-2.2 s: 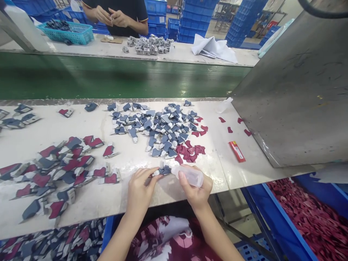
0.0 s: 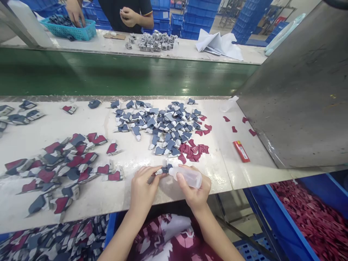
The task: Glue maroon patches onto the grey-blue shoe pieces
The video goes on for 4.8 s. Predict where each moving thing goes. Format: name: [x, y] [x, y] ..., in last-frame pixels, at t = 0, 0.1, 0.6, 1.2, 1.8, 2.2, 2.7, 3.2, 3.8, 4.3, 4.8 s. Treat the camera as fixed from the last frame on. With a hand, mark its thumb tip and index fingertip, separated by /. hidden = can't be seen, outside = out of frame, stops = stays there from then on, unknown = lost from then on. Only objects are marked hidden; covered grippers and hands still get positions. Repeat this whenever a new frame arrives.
translucent glue bottle: [186, 176] [187, 176] [193, 177] [222, 161] [220, 164] [219, 166] stops
grey-blue shoe piece: [165, 170] [165, 169] [166, 169] [167, 170] [161, 167] [157, 165] [164, 171] [163, 174] [163, 180] [167, 180] [166, 175]
maroon patch: [182, 158] [182, 158] [182, 158] [182, 158] [182, 158] [182, 159] [164, 176] [165, 177] [166, 184] [167, 188] [168, 180]
left hand: [158, 173]/[163, 168] [159, 173]/[163, 168] [163, 172]/[163, 168] [163, 173]/[164, 167] [157, 170]/[156, 164] [156, 169]/[153, 163] [160, 179]/[160, 170] [163, 184]/[160, 175] [161, 185]/[160, 176] [161, 192]/[163, 184] [160, 186]/[162, 174]
right hand: [179, 174]/[179, 168] [179, 175]/[179, 168] [187, 174]/[185, 172] [219, 161]/[228, 161] [198, 163]/[196, 160] [183, 161]/[181, 161] [167, 174]/[170, 172] [169, 177]/[169, 180] [170, 184]/[165, 172] [171, 184]/[162, 176] [165, 179]/[163, 170]

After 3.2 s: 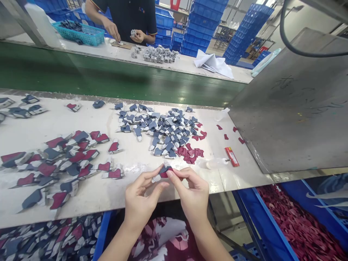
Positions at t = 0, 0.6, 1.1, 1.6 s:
maroon patch: [166, 173] [168, 178] [170, 181] [169, 176]
left hand: [164, 180]/[161, 172] [164, 179]/[162, 172] [163, 186]/[166, 177] [161, 182]/[164, 170]
right hand: [170, 173]/[170, 176] [172, 179]/[168, 168] [173, 178]/[165, 171] [167, 175]/[164, 168]

